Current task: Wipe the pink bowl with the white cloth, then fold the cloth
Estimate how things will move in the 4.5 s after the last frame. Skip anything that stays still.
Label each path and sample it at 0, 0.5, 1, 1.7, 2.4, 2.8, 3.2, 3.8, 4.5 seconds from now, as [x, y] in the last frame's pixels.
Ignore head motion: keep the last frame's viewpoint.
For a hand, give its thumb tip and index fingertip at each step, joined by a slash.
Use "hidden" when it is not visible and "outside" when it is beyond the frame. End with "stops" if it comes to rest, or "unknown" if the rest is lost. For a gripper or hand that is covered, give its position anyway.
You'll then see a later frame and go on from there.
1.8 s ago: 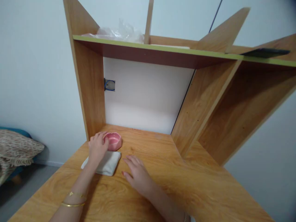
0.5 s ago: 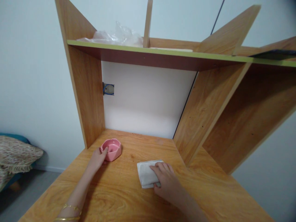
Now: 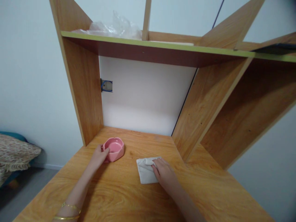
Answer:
pink bowl: [114, 149] [133, 157] [139, 164] [143, 167] [150, 162] [147, 164] [147, 170] [148, 165] [146, 170]
white cloth: [149, 170] [154, 166] [151, 168] [153, 170] [157, 170] [157, 171] [155, 175] [154, 173] [153, 177]
left hand: [109, 148]/[107, 145] [128, 154]/[129, 150] [134, 158]/[136, 152] [142, 168]/[144, 152] [154, 182]/[141, 151] [150, 176]/[141, 152] [146, 177]/[143, 154] [153, 181]/[139, 150] [145, 173]/[145, 156]
right hand: [154, 165]/[152, 168] [163, 157]/[161, 158] [155, 162]/[151, 158] [152, 164]/[160, 150] [158, 163]/[161, 152] [157, 162]/[166, 149] [155, 166]/[162, 151] [158, 166]/[163, 152] [157, 168]/[161, 152]

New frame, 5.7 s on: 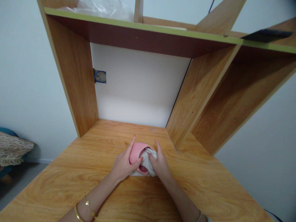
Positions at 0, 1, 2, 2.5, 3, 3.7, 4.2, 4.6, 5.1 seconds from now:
pink bowl: [141, 157] [140, 158] [140, 157] [144, 150] [139, 154] [143, 151] [140, 154] [140, 155] [142, 150]

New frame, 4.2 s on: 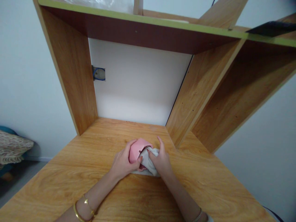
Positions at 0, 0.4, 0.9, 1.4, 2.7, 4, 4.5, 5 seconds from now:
pink bowl: [140, 152] [140, 153] [142, 148] [140, 157] [141, 154] [121, 138] [127, 135] [142, 147]
white cloth: [148, 162] [146, 163] [148, 162] [148, 162] [148, 162] [139, 161] [134, 165] [139, 170]
left hand: [139, 159]/[135, 140] [139, 155]/[136, 140] [142, 157]/[133, 137] [140, 161]/[137, 139] [140, 155]/[134, 138] [117, 138]/[118, 141] [123, 138]/[117, 133] [141, 152]/[132, 137]
right hand: [150, 150]/[157, 138] [149, 153]/[153, 139] [150, 151]/[155, 139] [150, 151]/[155, 138] [151, 151]/[155, 138] [152, 148]/[149, 145] [146, 150]/[144, 146] [152, 150]/[150, 142]

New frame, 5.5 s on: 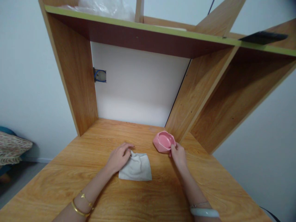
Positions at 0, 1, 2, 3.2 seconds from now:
white cloth: [136, 167] [135, 165] [138, 166] [151, 168]
left hand: [129, 150]/[134, 149] [130, 154]/[129, 153] [132, 155]/[129, 157] [127, 154]/[130, 152]
right hand: [172, 145]/[168, 146] [169, 141]/[169, 135] [147, 158]/[142, 147] [163, 167]/[161, 156]

